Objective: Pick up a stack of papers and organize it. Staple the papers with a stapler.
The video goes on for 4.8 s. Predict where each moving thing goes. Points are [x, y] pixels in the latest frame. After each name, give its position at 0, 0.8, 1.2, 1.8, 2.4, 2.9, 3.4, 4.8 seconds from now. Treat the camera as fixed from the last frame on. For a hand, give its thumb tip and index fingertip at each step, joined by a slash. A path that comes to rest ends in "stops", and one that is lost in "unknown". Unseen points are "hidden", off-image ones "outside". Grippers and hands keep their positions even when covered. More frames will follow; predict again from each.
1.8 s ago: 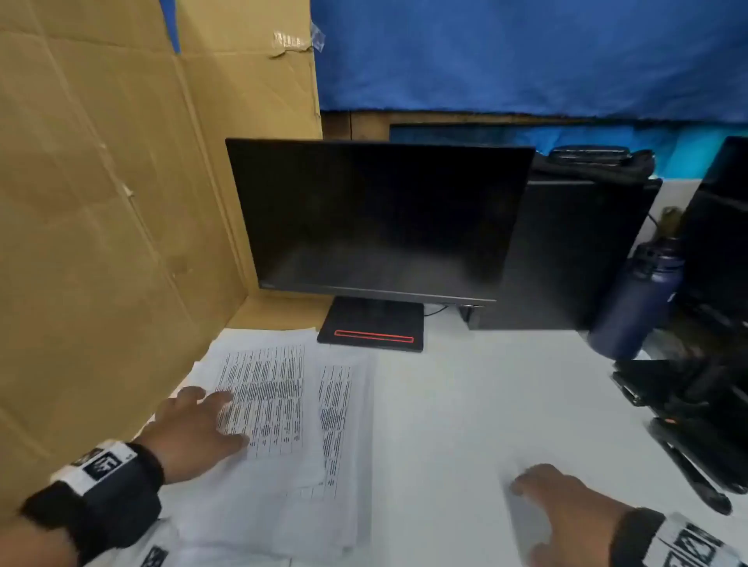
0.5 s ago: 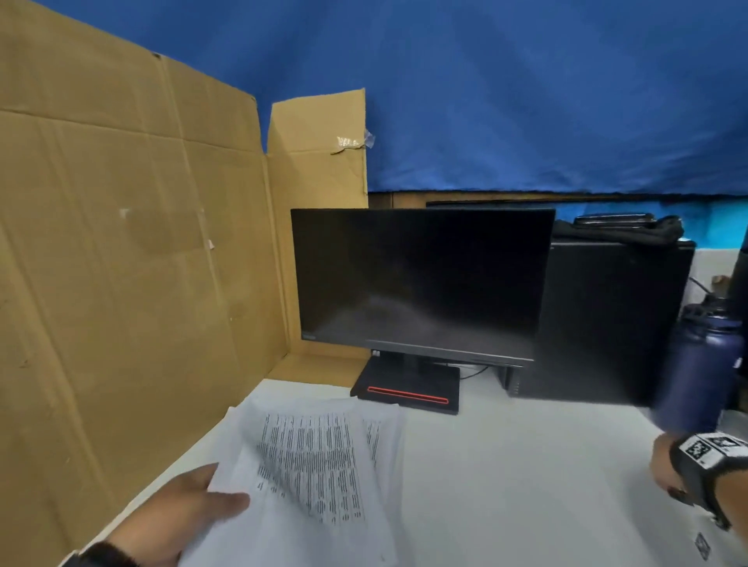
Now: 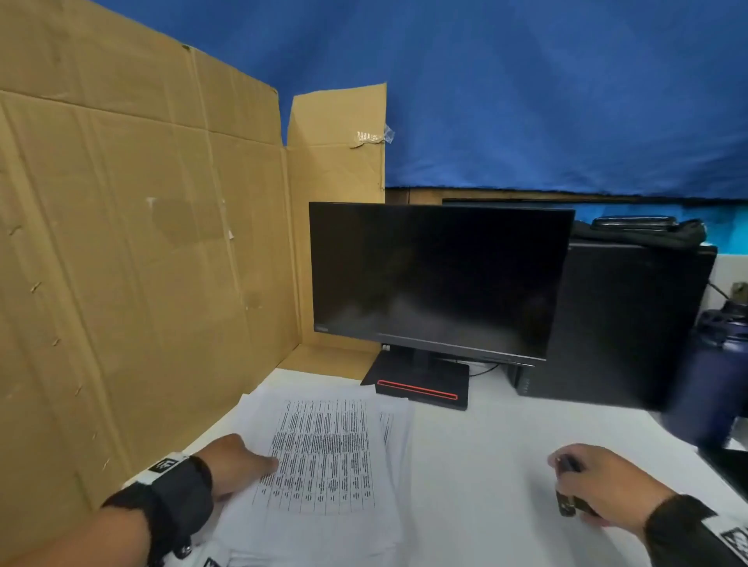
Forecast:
stack of printed papers: [318, 468] [448, 423] [508, 456] [548, 515] [528, 520] [522, 538] outside outside
small black stapler: [568, 485] hidden hidden hidden outside [531, 459] [529, 455] [501, 510]
left hand: [277, 453]/[249, 462] [371, 429]/[393, 428] [425, 470]/[426, 466] [470, 498]/[471, 499] [418, 478]/[441, 480] [431, 492]/[453, 494] [470, 539]/[489, 497] [475, 516]/[480, 528]
right hand: [564, 484]/[554, 481] [526, 530]/[511, 494] outside outside/[598, 554] [604, 558]/[608, 550] [519, 479]/[517, 432] [489, 488]/[523, 374] [469, 544]/[478, 491]

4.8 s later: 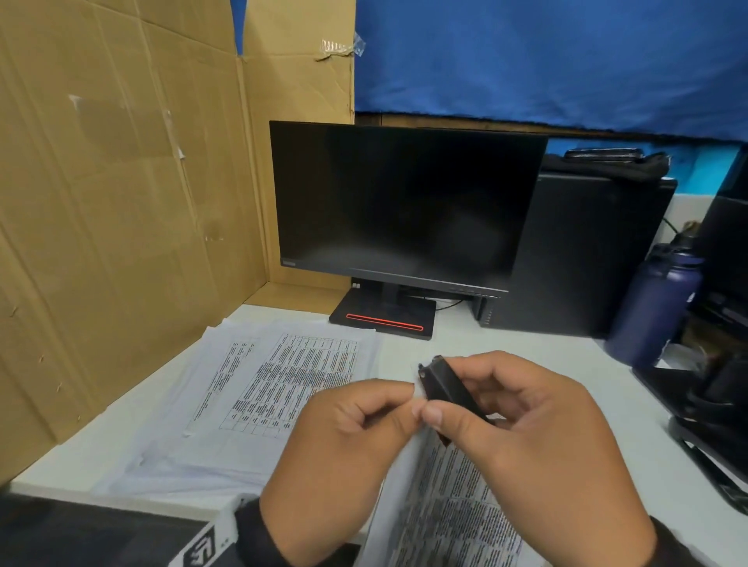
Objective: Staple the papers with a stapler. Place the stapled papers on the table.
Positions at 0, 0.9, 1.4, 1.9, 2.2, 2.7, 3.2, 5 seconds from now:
stack of printed papers: [450, 509] [433, 479] [425, 480] [425, 491] [433, 490] [431, 480] [441, 489] hidden
small black stapler: [450, 397] [459, 415] [436, 415] [427, 402] [426, 393] [535, 411] [567, 453] [567, 453]
left hand: [425, 405]/[431, 417] [417, 392]/[422, 417] [397, 368]/[401, 398] [396, 371]/[409, 400] [390, 370]/[404, 390] [360, 373]/[378, 386] [384, 364]/[373, 394] unknown
right hand: [417, 426]/[429, 380] [422, 431]/[431, 387] [403, 428]/[420, 383] [407, 416]/[417, 384] [410, 396]/[412, 373] [524, 405]/[532, 387] [530, 351]/[536, 348] unknown

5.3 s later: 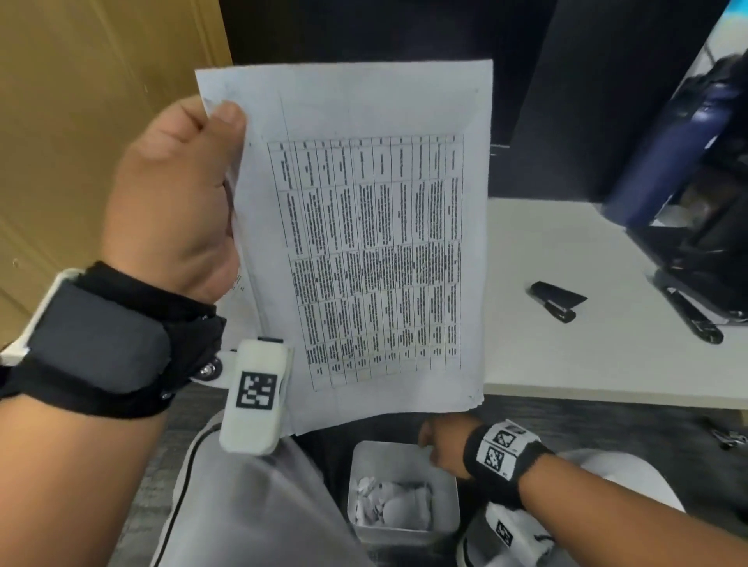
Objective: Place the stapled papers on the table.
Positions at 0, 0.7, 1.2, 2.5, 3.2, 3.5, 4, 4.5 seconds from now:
stack of printed papers: [365, 251] [400, 305] [524, 143] [499, 201] [464, 164] [500, 131] [477, 202] [485, 209]
left hand: [233, 88]/[250, 131] [304, 175]/[327, 201] outside [430, 269]/[419, 242] [436, 52]/outside [419, 145]/[400, 92] [391, 242]/[405, 214] [416, 262]/[411, 233]

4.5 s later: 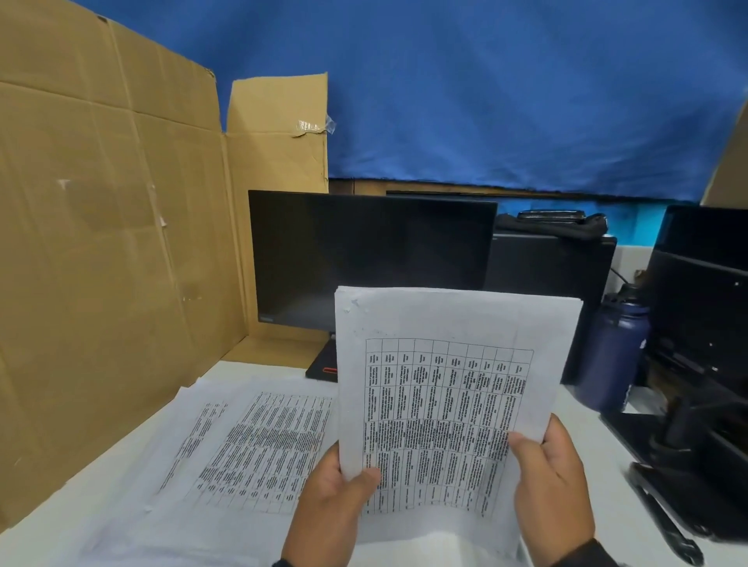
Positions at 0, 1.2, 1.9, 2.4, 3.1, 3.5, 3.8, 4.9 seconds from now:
stack of printed papers: [444, 423] [439, 418] [369, 479] [410, 514] outside outside outside [487, 455]
large black stapler with orange tab: [666, 511] hidden [666, 514] [654, 458] [600, 475] [595, 486] [583, 466] [646, 471]
left hand: [386, 473]/[382, 442] [366, 358]/[380, 341] [309, 390]/[322, 392] [350, 433]/[367, 438] [439, 509]/[426, 555] [450, 520]/[439, 564] [447, 517]/[444, 538] [392, 371]/[411, 370]
right hand: [513, 435]/[500, 415] [540, 340]/[521, 330] [632, 474]/[670, 498] [641, 465]/[634, 457] [579, 487]/[580, 454] [568, 430]/[530, 454] [587, 414]/[530, 435] [577, 468]/[596, 458]

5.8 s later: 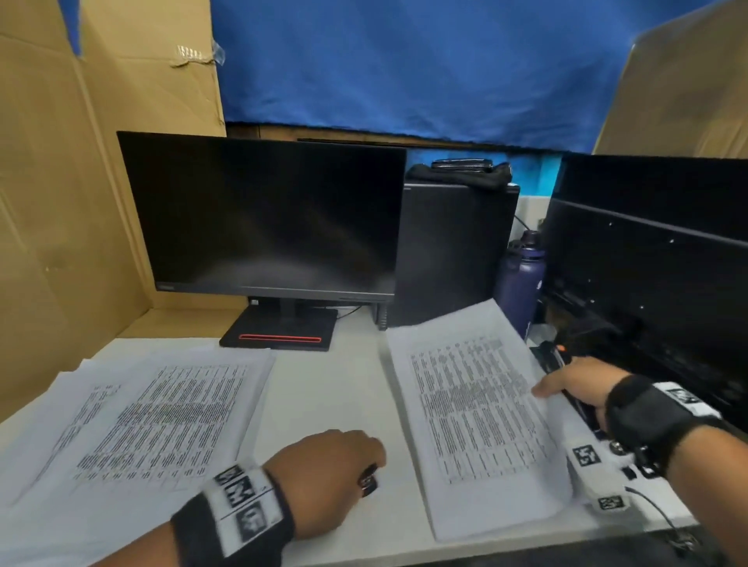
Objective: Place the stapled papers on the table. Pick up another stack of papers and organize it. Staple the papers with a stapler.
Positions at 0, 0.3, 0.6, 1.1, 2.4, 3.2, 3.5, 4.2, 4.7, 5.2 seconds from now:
stack of printed papers: [477, 409] [455, 423] stops
stack of printed papers: [169, 421] [169, 421] [169, 421] [169, 421] [170, 429] [179, 410] [233, 386] [349, 430] [330, 452] [383, 566]
small black stapler: [367, 479] [316, 510] [319, 502] [338, 464] [412, 484] [364, 470] [340, 456] [391, 454] [435, 452] [413, 463]
large black stapler with orange tab: [568, 386] [545, 415] [549, 415] [552, 438] [519, 457] stops
left hand: [358, 474]/[380, 469] [319, 496]/[341, 488] [331, 514]/[345, 495] [342, 451]/[348, 443] [116, 450]/[82, 439] [69, 385]/[62, 395] [122, 403]/[102, 407] [243, 389]/[227, 408] [212, 383]/[250, 398] [346, 525]/[354, 519]
right hand: [533, 401]/[541, 392] [501, 409]/[524, 407] [522, 409]/[530, 411] [532, 418]/[544, 414] [410, 470]/[386, 446] [313, 436]/[333, 420] [286, 423]/[302, 413] [396, 464]/[389, 436] [378, 477]/[379, 450] [355, 463]/[346, 443]

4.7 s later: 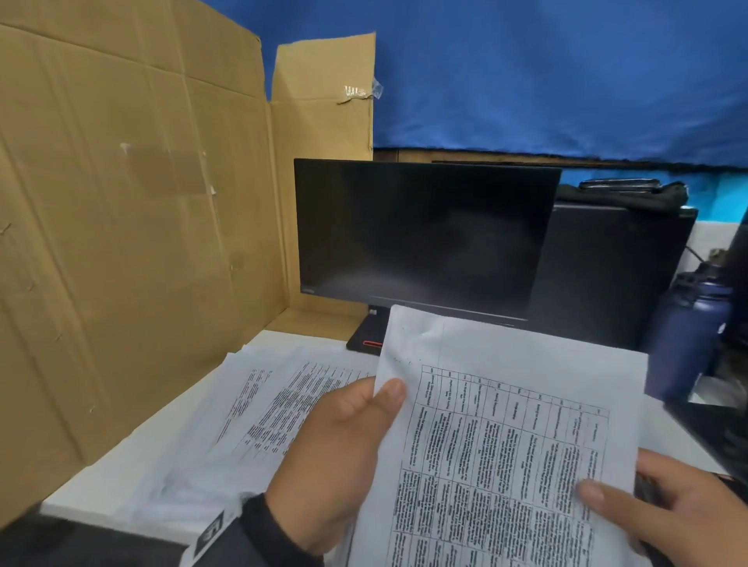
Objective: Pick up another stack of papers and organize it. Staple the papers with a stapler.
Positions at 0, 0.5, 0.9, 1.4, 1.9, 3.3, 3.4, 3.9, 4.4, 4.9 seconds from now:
stack of printed papers: [497, 474] outside outside outside outside outside outside outside outside outside
small black stapler: [649, 503] [651, 509] [625, 512] [588, 502] [578, 500] [546, 512] [557, 512] [556, 507] [558, 510] [566, 525]
left hand: [395, 382]/[427, 402] [562, 556]/[550, 552] [498, 466]/[508, 492] [469, 456]/[507, 462] [499, 460]/[517, 471] [517, 481]/[515, 510] [531, 472]/[516, 510] [525, 487]/[513, 514] [513, 480]/[522, 499] [531, 494]/[537, 527]
right hand: [572, 514]/[564, 484] [567, 491]/[557, 468] [555, 504]/[558, 434] [596, 516]/[555, 434] [519, 542]/[558, 485] [531, 516]/[528, 476] [540, 516]/[536, 478] [523, 507]/[531, 488] [541, 514]/[536, 486] [539, 516]/[549, 482]

